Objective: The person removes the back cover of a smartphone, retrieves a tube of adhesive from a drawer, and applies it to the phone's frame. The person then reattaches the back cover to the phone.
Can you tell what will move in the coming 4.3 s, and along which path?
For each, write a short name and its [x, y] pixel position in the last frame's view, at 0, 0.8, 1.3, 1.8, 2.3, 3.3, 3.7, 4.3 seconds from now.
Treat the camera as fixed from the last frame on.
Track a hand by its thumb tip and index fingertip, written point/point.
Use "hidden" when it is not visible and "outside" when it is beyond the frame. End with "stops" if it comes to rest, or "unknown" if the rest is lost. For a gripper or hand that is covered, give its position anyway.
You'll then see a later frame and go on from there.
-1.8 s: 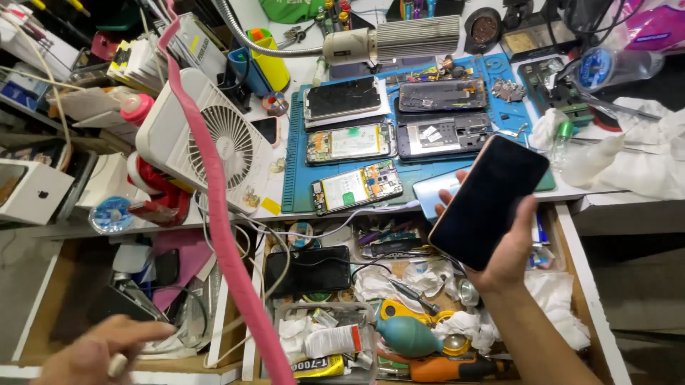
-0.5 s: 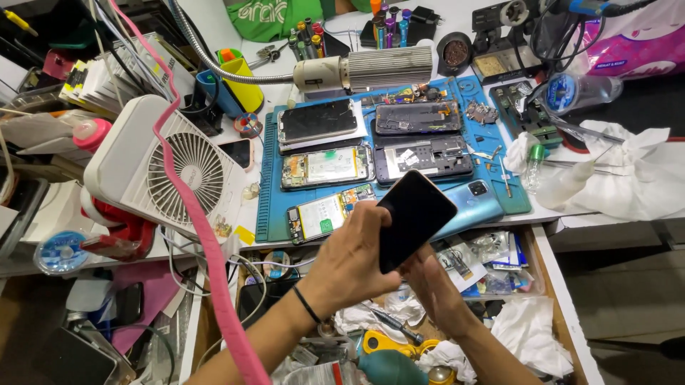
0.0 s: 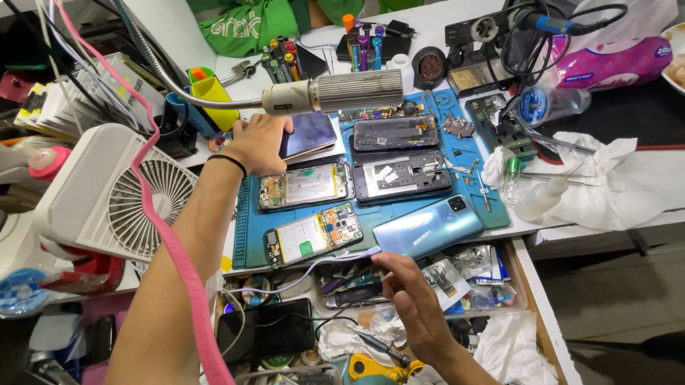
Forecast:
blue smartphone body: [427, 229] [427, 229] [437, 230] [431, 231] [401, 287] [415, 271] [409, 278] [407, 288]
phone back cover, blue outside and grey inside: [427, 228] [427, 228] [438, 229] [431, 233] [400, 289] [416, 275] [409, 284] [343, 276]
pale lavender charging cable: [294, 281] [294, 281] [294, 281] [292, 320] [274, 338] [283, 346] [277, 350] [261, 335]
left hand: [277, 167]/[289, 135] [359, 196]/[355, 172] [411, 248]/[418, 229] [428, 274]/[394, 249] [388, 290]/[372, 231] [399, 346]/[410, 315] [390, 346]/[402, 336] [329, 308]/[317, 278]
right hand: [400, 291]/[378, 259] [451, 264]/[455, 258] [454, 260]/[450, 248] [457, 270]/[415, 231] [429, 263]/[369, 257] [432, 274]/[390, 244] [428, 275]/[386, 248] [408, 278]/[377, 256]

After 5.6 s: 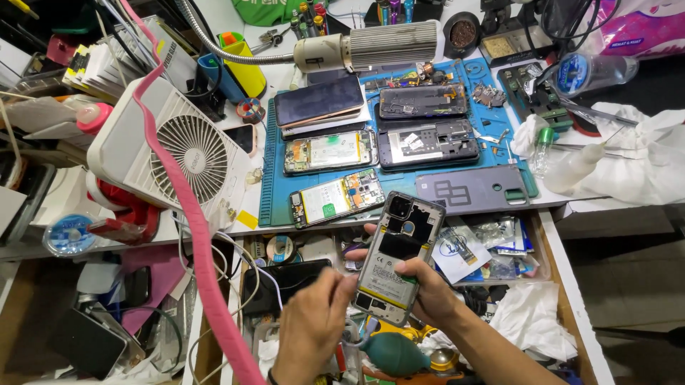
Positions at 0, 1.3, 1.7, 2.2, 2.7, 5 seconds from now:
blue smartphone body: [398, 258] [477, 216] [429, 228] [416, 234] [410, 243] [471, 212]
pale lavender charging cable: [275, 287] [312, 278] stops
left hand: [353, 281]/[343, 300] [335, 277]/[365, 253] [379, 276]/[377, 296] [346, 211]/[336, 179] [381, 198]/[385, 179] [418, 374]/[384, 384]
right hand: [395, 267]/[367, 229] [478, 224]/[455, 186] [427, 232]/[422, 206] [424, 236]/[459, 173] [414, 249]/[443, 177] [497, 225]/[476, 233]

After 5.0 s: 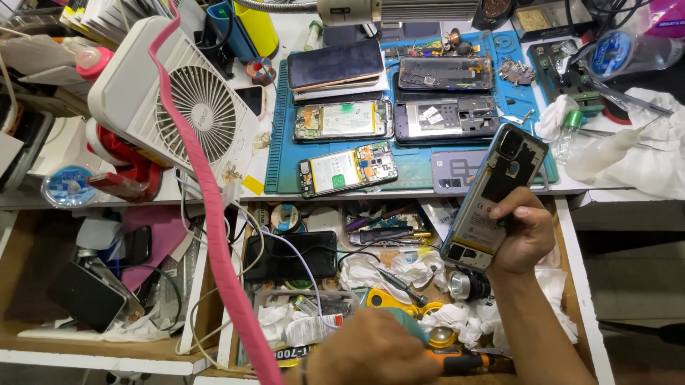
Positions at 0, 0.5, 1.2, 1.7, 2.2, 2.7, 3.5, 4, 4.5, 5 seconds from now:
blue smartphone body: [493, 198] [452, 225] [424, 235] [523, 202] [513, 202] [509, 205] [507, 185] stops
left hand: [427, 357]/[391, 364] [423, 278]/[410, 250] [377, 198]/[384, 159] [362, 221]/[369, 248] [376, 228]/[382, 252] [376, 226]/[381, 249] [450, 274]/[440, 271] [483, 330]/[480, 328] [468, 336]/[498, 336] [361, 269]/[361, 276]
right hand: [520, 213]/[496, 220] [464, 243]/[449, 250] [437, 246]/[430, 258] [556, 211]/[537, 223] [544, 208]/[528, 223] [541, 207]/[524, 223] [537, 196]/[523, 206] [534, 191]/[518, 187] stops

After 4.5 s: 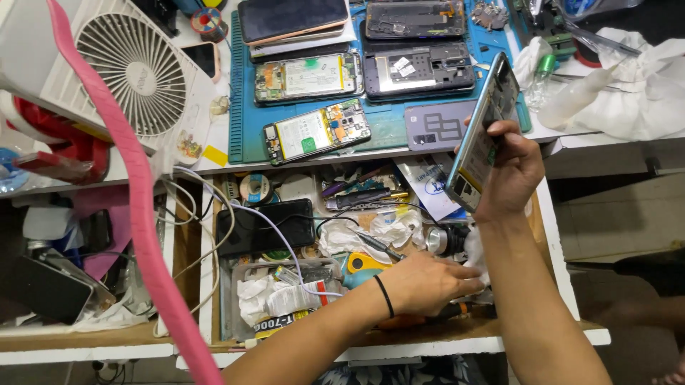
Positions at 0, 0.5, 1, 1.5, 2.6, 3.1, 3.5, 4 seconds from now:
blue smartphone body: [483, 132] [481, 133] [484, 133] [482, 135] [471, 145] [451, 150] [445, 156] [449, 152]
crumpled white tissue: [369, 234] [369, 234] [369, 234] [416, 220] hidden hidden hidden hidden
left hand: [446, 288]/[475, 285] [337, 234]/[337, 241] [336, 244]/[332, 242] [385, 247]/[392, 230] [434, 293]/[452, 290] [327, 153]/[335, 154] [345, 200]/[352, 204] [358, 193]/[358, 192]
right hand: [510, 137]/[494, 133] [511, 139]/[494, 135] [514, 140]/[496, 135] [513, 141]/[494, 136] [501, 147]/[477, 144] [470, 151]/[444, 147] [462, 154]/[438, 153] [468, 151]/[442, 148]

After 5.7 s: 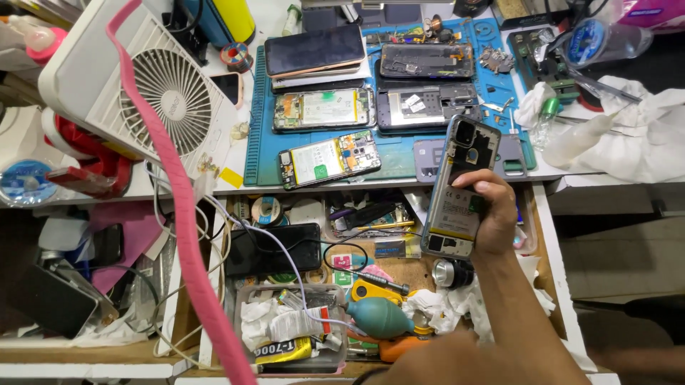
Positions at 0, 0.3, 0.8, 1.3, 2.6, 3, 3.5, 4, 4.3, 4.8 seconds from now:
blue smartphone body: [461, 187] [465, 190] [492, 180] [484, 181] [478, 188] [476, 189] [477, 190] [477, 189] [479, 187] [488, 186]
left hand: [570, 346]/[594, 339] outside [431, 275]/[419, 282] [365, 224]/[369, 213] [359, 230]/[362, 247] [358, 232]/[359, 246] [355, 232]/[357, 246] [355, 233]/[358, 246] [357, 235]/[355, 243] [368, 225]/[345, 239]
right hand: [480, 188]/[458, 186] [485, 189]/[462, 188] [509, 181]/[484, 176] [501, 185]/[474, 179] [506, 185]/[485, 183] [503, 186]/[483, 185] [502, 186]/[482, 184] [503, 185]/[484, 184] [505, 185]/[485, 183] [515, 190]/[491, 189]

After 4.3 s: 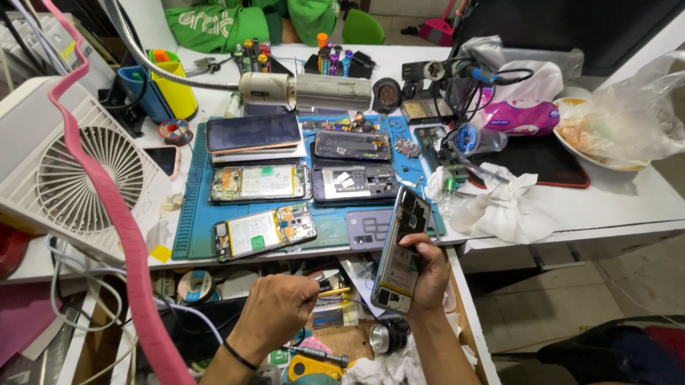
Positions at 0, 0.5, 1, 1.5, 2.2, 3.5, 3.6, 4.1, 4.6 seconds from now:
blue smartphone body: [401, 249] [408, 248] [420, 244] [430, 246] [472, 256] [393, 304] [387, 290] [428, 282] [384, 267]
phone back cover, blue outside and grey inside: [375, 229] [375, 229] [375, 229] [397, 226] [388, 223] [315, 195] [310, 199] [375, 230] [361, 232]
left hand: [295, 301]/[293, 309] [305, 289]/[283, 306] [287, 257]/[295, 255] [356, 248]/[364, 243] [324, 289]/[294, 316] [280, 239]/[285, 241] [279, 245]/[282, 247] [343, 258]/[335, 244] outside
right hand: [421, 247]/[405, 245] [429, 251]/[410, 251] [443, 247]/[427, 246] [453, 249]/[442, 249] [476, 256]/[470, 270] [420, 287]/[404, 314] [420, 276]/[400, 305] [453, 261]/[439, 291] [410, 247]/[388, 266]

